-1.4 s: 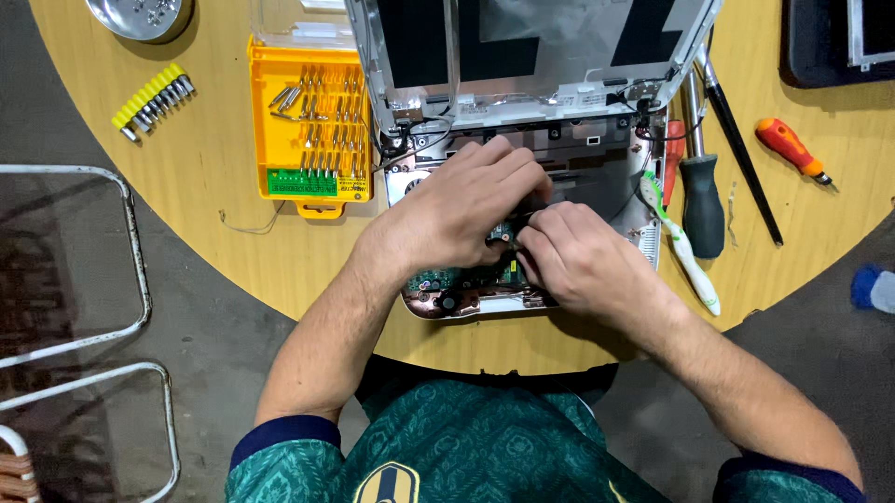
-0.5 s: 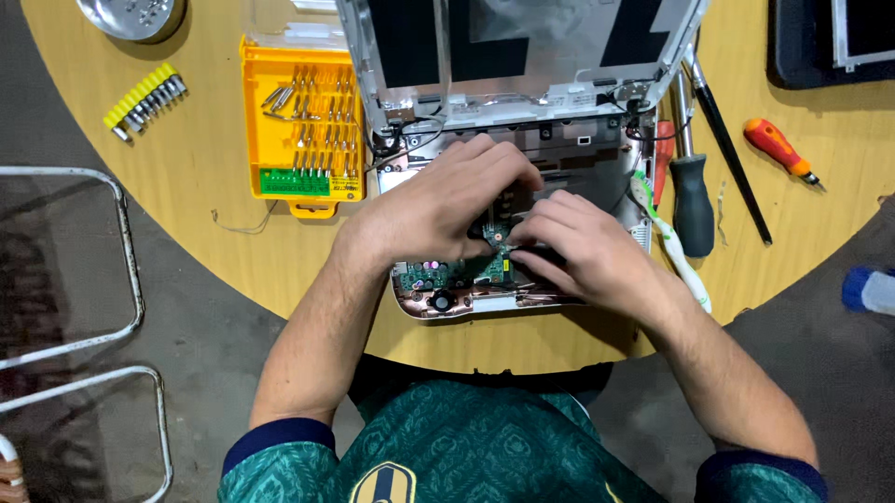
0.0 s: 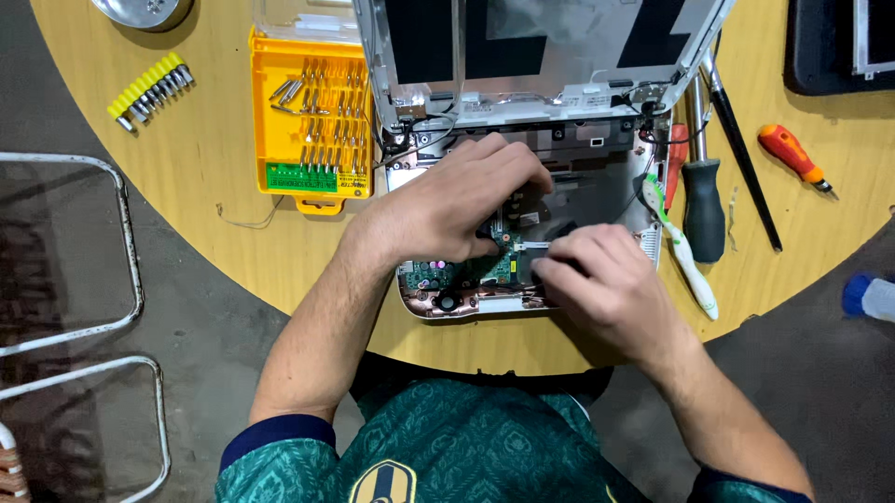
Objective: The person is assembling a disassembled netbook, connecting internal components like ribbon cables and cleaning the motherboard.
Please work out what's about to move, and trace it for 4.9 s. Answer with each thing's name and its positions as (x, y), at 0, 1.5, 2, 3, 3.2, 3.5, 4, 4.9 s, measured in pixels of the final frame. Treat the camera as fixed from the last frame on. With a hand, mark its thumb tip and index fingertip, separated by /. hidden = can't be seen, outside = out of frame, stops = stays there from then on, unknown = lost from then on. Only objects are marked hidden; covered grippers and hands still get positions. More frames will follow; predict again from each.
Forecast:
gray-handled screwdriver: (702, 193) (702, 193) (702, 193) (735, 176) (751, 181) (696, 324) (666, 450) (781, 228)
white ribbon cable: (536, 245) (558, 240) stops
left hand: (492, 251)/(537, 193) (495, 253)/(534, 200) (497, 258)/(536, 199) (542, 212)/(553, 194) (543, 206)/(555, 189) (590, 273)/(624, 189) (558, 317)/(565, 295) (612, 190)/(621, 144)
right hand: (546, 267)/(547, 268) (508, 265)/(522, 259) (543, 283)/(566, 283) (692, 186)/(722, 178) (699, 197)/(728, 198) (704, 338)/(678, 314) outside/(616, 392) (740, 250)/(771, 198)

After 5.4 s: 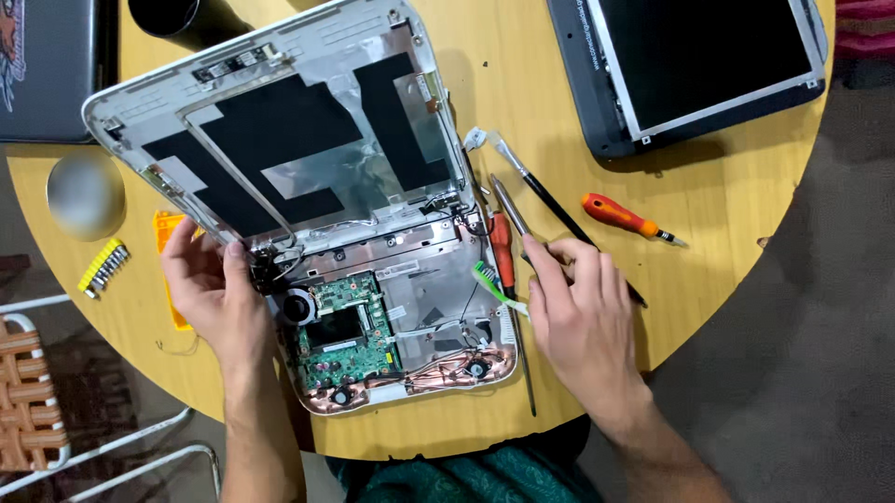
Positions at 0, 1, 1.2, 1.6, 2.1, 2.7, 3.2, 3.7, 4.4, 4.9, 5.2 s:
gray-handled screwdriver: (529, 245) (532, 280) stops
left hand: (229, 245)/(190, 222) (294, 362)/(280, 355) (394, 413)/(389, 394) (359, 461)/(355, 453) (335, 460)/(342, 454) (356, 388)/(354, 374) (355, 389)/(361, 376) (353, 389)/(361, 376) (354, 392)/(363, 378) (346, 379)/(350, 371) (355, 394)/(359, 391)
right hand: (544, 277)/(535, 232) (523, 212)/(519, 233) (465, 392)/(470, 381) (378, 459)/(386, 443) (362, 466)/(364, 448) (379, 374)/(385, 383) (392, 362)/(389, 371) (390, 361)/(393, 370) (381, 366)/(368, 363) (373, 385)/(376, 383) (380, 392)/(381, 388)

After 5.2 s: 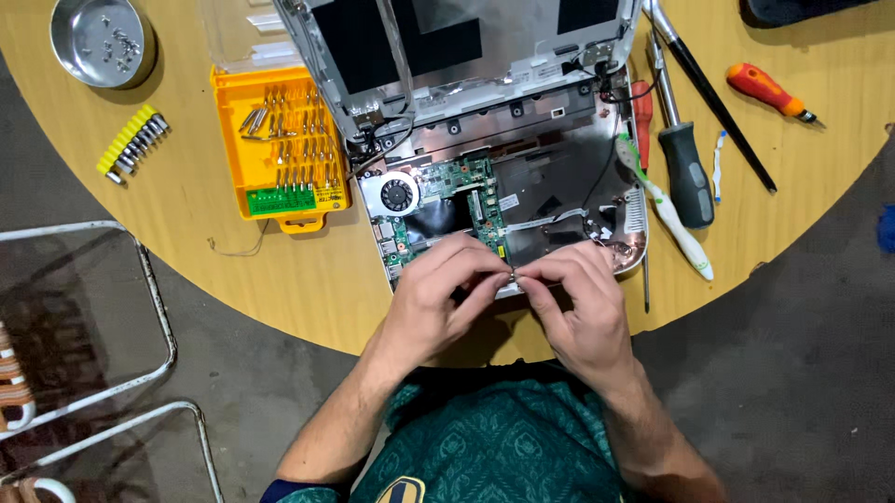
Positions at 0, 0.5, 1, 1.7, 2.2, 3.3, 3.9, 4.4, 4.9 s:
white ribbon cable: (545, 221) (545, 221) (545, 221) (545, 221) (513, 225) (513, 228) (514, 230) stops
left hand: (506, 270)/(510, 268) (482, 254)/(480, 230) (469, 250)/(483, 238) (467, 252)/(479, 239) (462, 251)/(490, 244) (552, 322)/(513, 244) (550, 315)/(503, 239) (515, 305)/(516, 259) (515, 305)/(518, 264)
right hand: (522, 274)/(523, 270) (520, 249)/(522, 249) (513, 246)/(515, 248) (511, 248)/(513, 251) (514, 208)/(520, 207) (511, 224)/(517, 215) (511, 225)/(513, 215) (514, 220)/(520, 215) (536, 222)/(536, 213)

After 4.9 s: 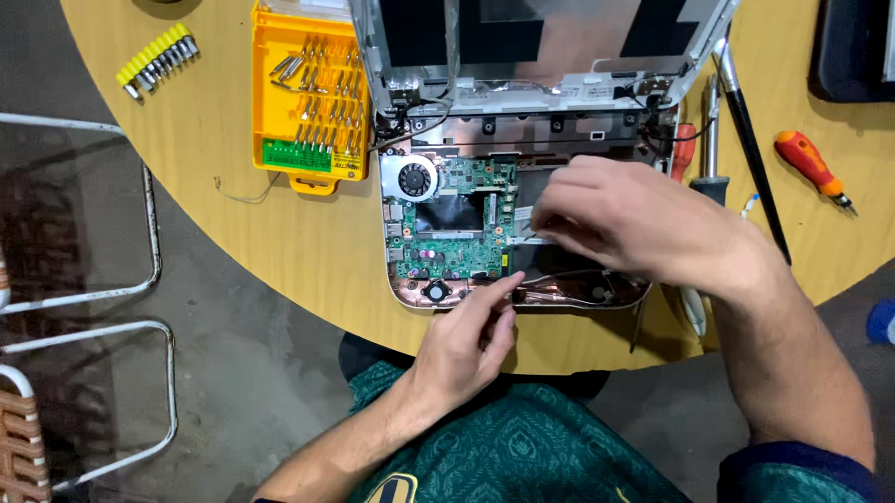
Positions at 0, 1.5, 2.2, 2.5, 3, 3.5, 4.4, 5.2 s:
white ribbon cable: (531, 239) (572, 246) (586, 239) (581, 243) (539, 243) (541, 240) (550, 243) (549, 239)
left hand: (506, 314)/(519, 275) (501, 245)/(513, 251) (545, 248)/(539, 245) (541, 254)/(538, 248) (500, 262)/(510, 225) stops
right hand: (549, 238)/(550, 230) (624, 293)/(622, 274) (535, 295)/(536, 286) (553, 258)/(557, 252) (566, 233)/(555, 227) (578, 229)/(562, 221) (593, 236)/(579, 229) (600, 230)/(583, 228)

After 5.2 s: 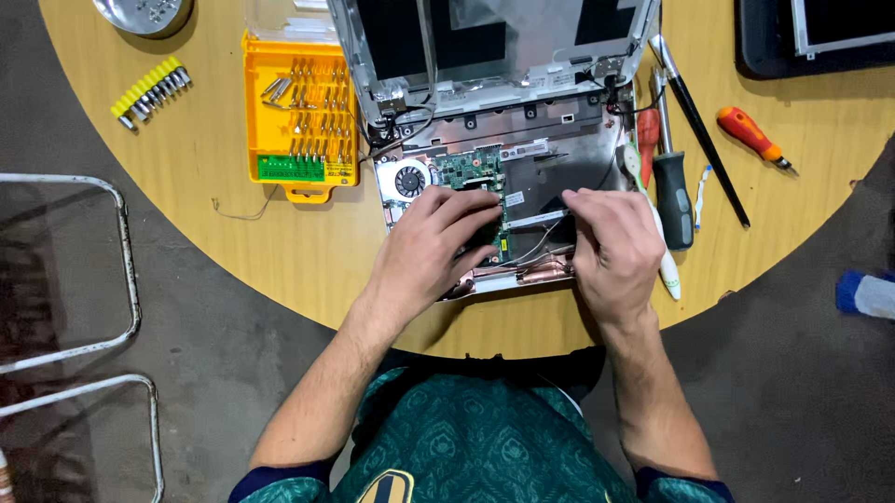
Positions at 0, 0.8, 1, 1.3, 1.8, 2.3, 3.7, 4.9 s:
white ribbon cable: (536, 219) (646, 255) (599, 266) (600, 275) (623, 273) (631, 291) (697, 193) (697, 193)
left hand: (494, 244)/(497, 211) (519, 259)/(518, 213) (580, 326)/(581, 264) (588, 284)/(585, 271) (592, 280)/(582, 273) (609, 292)/(586, 281) (662, 145)/(673, 138) (436, 256)/(431, 250)
right hand: (580, 203)/(565, 203) (677, 222)/(695, 216) (663, 239)/(685, 228) (653, 254)/(665, 251) (669, 253)/(687, 248) (689, 292)/(698, 290) (753, 233)/(767, 238) (698, 224)/(709, 227)

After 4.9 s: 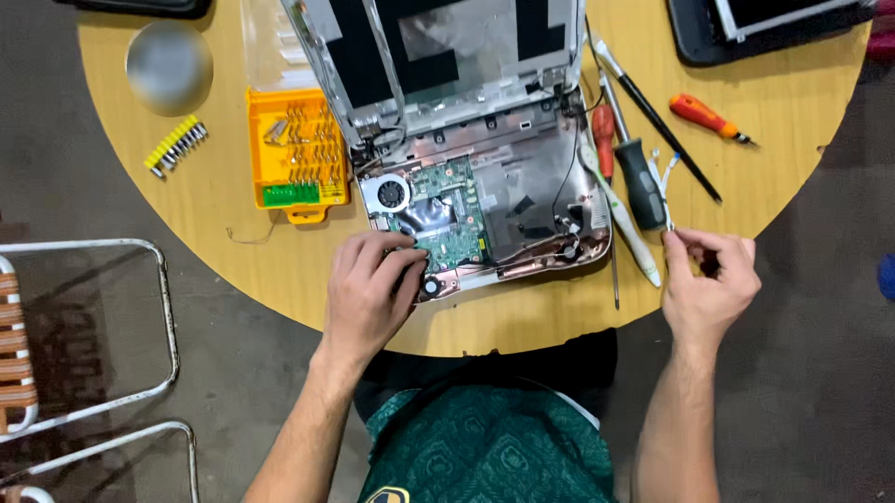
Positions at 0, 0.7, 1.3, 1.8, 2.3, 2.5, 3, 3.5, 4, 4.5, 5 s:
open disassembled netbook: (468, 145) (465, 137) (450, 129) (444, 135) (446, 136) (451, 138) (446, 140) (441, 145) (441, 146) (450, 145) (458, 142)
left hand: (421, 259)/(415, 253) (431, 100)/(430, 96) (312, 43)/(259, 3) (323, 48)/(298, 19) (322, 49)/(296, 18) (325, 50)/(301, 18) (322, 50)/(299, 19) (323, 53)/(300, 24) (333, 53)/(303, 15) stops
right hand: (671, 232)/(680, 234) (657, 214)/(668, 210) (468, 182)/(462, 158) (483, 180)/(471, 162) (482, 180)/(466, 163) (468, 176)/(463, 159) (504, 198)/(436, 192) (447, 206)/(463, 213) (458, 202)/(461, 210) (488, 211)/(481, 186) (449, 202)/(448, 192)

